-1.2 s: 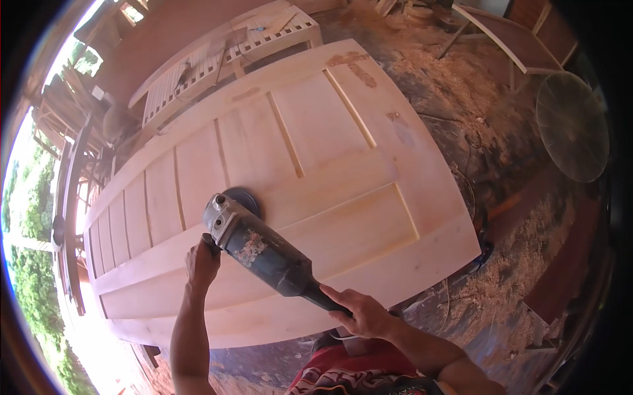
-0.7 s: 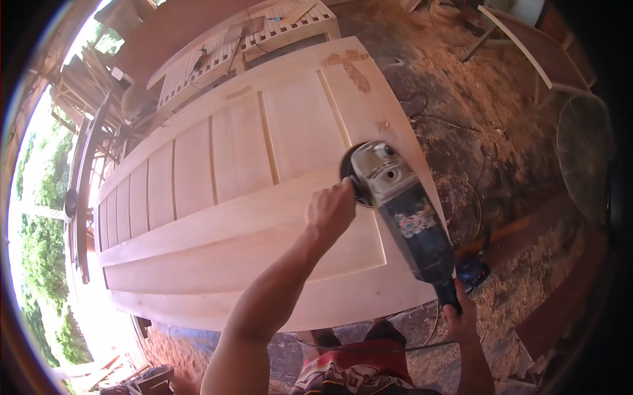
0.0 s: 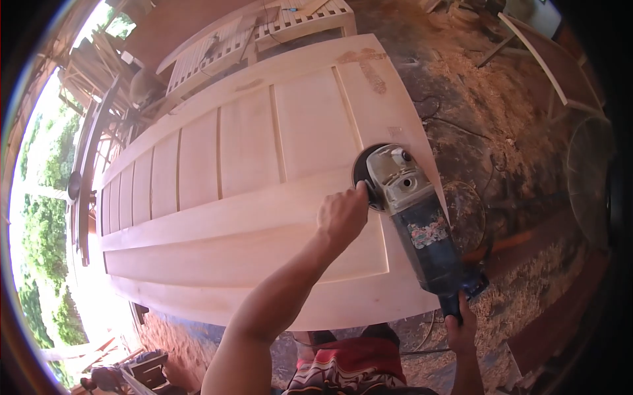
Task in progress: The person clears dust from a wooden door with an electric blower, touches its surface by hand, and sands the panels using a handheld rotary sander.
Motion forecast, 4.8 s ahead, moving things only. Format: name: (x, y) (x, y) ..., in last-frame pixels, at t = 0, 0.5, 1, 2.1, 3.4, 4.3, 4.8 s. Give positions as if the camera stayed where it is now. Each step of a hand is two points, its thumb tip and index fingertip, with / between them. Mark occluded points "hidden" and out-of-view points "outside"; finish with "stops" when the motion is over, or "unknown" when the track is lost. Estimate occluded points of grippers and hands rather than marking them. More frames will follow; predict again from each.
handheld rotary sander: (420, 223) (281, 244) (429, 242) (208, 253) (423, 241) (196, 252) (223, 250)
left hand: (361, 203)/(357, 197) (239, 231)/(236, 228) (369, 216)/(368, 214) (182, 246)/(181, 246) (364, 211)/(365, 205) (174, 248)/(172, 246) (194, 244)/(193, 241)
right hand: (448, 318)/(457, 294) (343, 324)/(345, 297) (444, 336)/(456, 314) (258, 310)/(250, 283) (440, 332)/(451, 308) (233, 309)/(226, 282) (269, 316)/(267, 289)

